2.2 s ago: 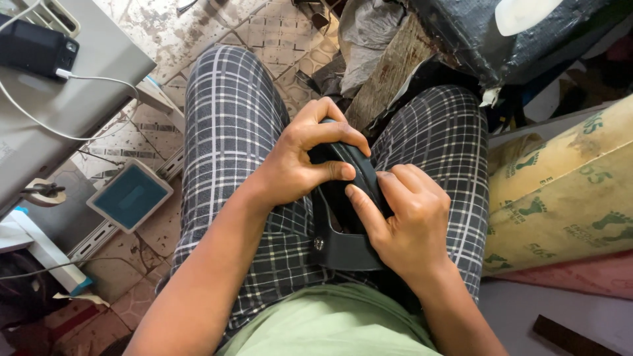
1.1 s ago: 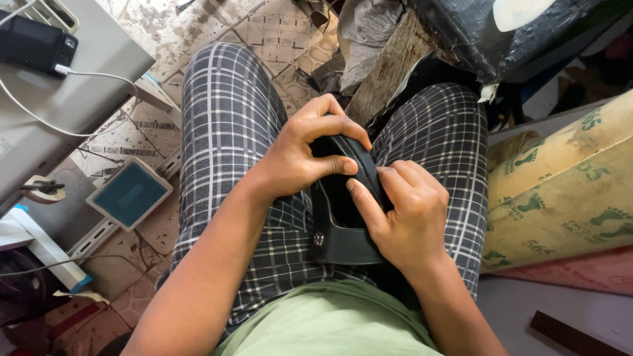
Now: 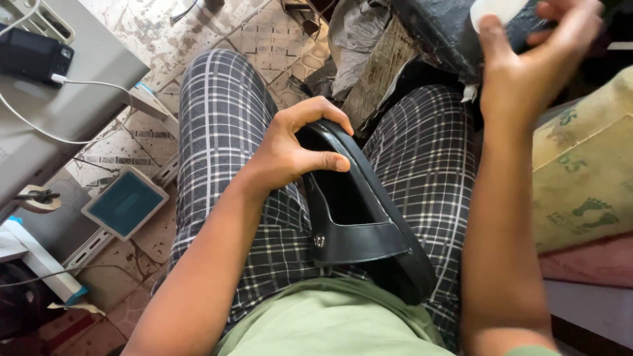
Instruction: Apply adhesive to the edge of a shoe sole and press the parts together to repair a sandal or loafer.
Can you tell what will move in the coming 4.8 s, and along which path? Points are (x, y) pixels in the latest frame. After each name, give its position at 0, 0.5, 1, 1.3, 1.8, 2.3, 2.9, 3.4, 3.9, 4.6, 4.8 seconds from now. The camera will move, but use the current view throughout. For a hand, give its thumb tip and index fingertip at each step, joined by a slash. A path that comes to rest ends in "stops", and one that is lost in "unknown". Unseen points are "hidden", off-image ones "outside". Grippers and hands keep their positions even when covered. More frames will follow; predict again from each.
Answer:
white plastic glue bottle: (497, 9) (481, 101) (480, 254) (464, 248) (485, 271) (465, 255) (476, 263) (468, 261) (472, 266) (479, 278) (486, 285)
right hand: (495, 32)/(538, 14) (470, 117)/(493, 105) (471, 241)/(491, 232) (452, 239)/(474, 227) (466, 266)/(488, 251) (451, 245)/(474, 232) (456, 245)/(482, 235) (452, 244)/(475, 236) (454, 247)/(481, 235) (459, 262)/(485, 245) (461, 272)/(489, 252)

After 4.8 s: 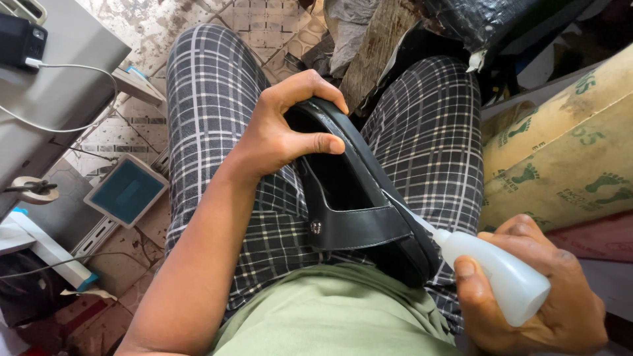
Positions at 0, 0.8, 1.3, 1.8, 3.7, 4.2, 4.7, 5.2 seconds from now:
black leather sandal: (364, 195) (363, 194) (364, 194) (363, 194) (358, 195) (353, 192) stops
white plastic glue bottle: (494, 274) (482, 252) (482, 255) (492, 269) (566, 151) (538, 89) (512, 32) outside
left hand: (348, 155)/(341, 114) (347, 155)/(340, 113) (347, 155)/(339, 113) (347, 155)/(339, 113) (338, 151)/(337, 117) (332, 145)/(333, 117) (333, 145)/(332, 115) (341, 152)/(343, 112)
right hand: (467, 259)/(497, 237) (462, 234)/(488, 222) (459, 234)/(489, 220) (467, 249)/(497, 230) (581, 173)/(576, 150) unknown

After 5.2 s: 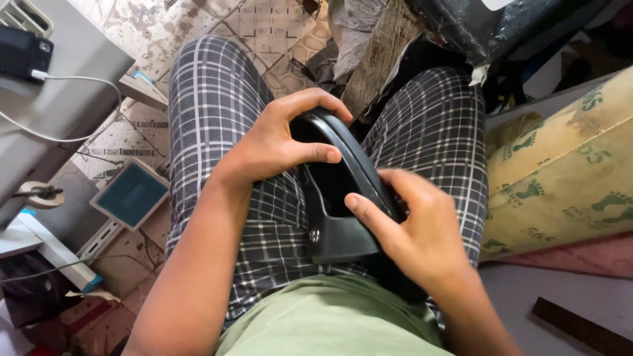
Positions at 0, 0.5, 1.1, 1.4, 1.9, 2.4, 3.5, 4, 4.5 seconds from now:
black leather sandal: (354, 198) (347, 192) (347, 192) (345, 195) (343, 197) (343, 203) stops
left hand: (343, 162)/(346, 121) (338, 155)/(333, 121) (345, 153)/(333, 118) (341, 156)/(336, 121) (330, 126)/(335, 113) (345, 183)/(355, 142) (346, 189)/(356, 156) stops
right hand: (349, 202)/(369, 173) (351, 191)/(365, 174) (354, 188)/(369, 173) (356, 194)/(371, 176) (358, 195)/(374, 176) (354, 195)/(371, 175) (349, 195)/(368, 175) (350, 199)/(371, 192) (347, 196)/(369, 190)

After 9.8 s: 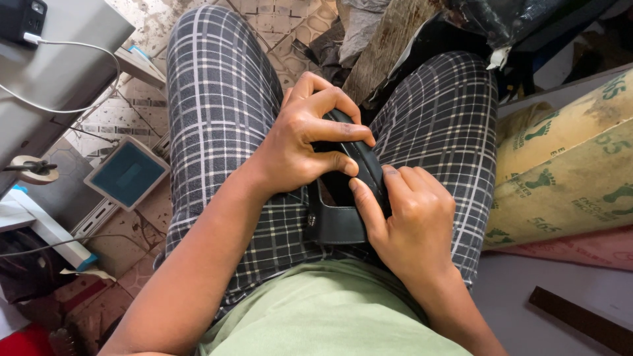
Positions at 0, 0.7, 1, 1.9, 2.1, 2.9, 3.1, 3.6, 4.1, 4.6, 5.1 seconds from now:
black leather sandal: (346, 195) (346, 194) (347, 195) (346, 190) (350, 187) (353, 177) (357, 177) (356, 186) stops
left hand: (352, 175)/(369, 143) (356, 173)/(369, 142) (358, 174)/(369, 141) (352, 175)/(369, 135) (333, 142)/(348, 101) (309, 73)/(332, 92) (327, 93)/(341, 87) (334, 133)/(343, 97) (326, 130)/(331, 103) (329, 130)/(336, 101) (311, 104)/(341, 98)
right hand: (357, 185)/(379, 173) (355, 184)/(379, 170) (357, 184)/(379, 170) (356, 184)/(378, 179) (357, 187)/(381, 176) (365, 183)/(386, 176) (371, 185)/(390, 170) (367, 198)/(388, 179) stops

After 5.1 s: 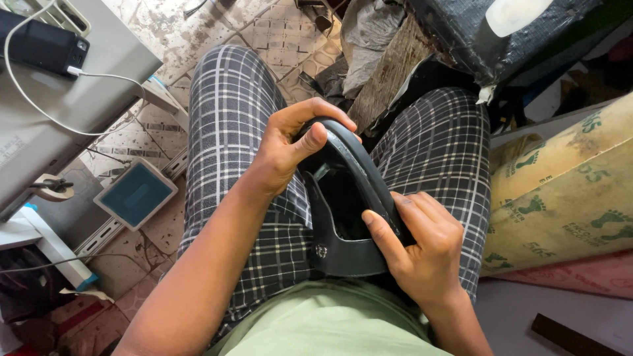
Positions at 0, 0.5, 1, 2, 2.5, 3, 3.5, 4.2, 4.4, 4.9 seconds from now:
black leather sandal: (357, 204) (358, 203) (361, 200) (358, 201) (351, 211) (345, 216) stops
left hand: (322, 133)/(347, 127) (326, 130)/(349, 128) (340, 123)/(352, 124) (334, 118)/(347, 127) (333, 162)/(360, 155) (357, 181)/(359, 175) (362, 173)/(356, 176) stops
right hand: (368, 215)/(384, 198) (367, 214)/(382, 197) (371, 208)/(386, 192) (363, 207)/(382, 194) (355, 203)/(373, 194) (351, 209)/(370, 202) (350, 210)/(370, 203) (356, 222)/(373, 206) (354, 216)/(372, 204) (352, 215)/(373, 196)

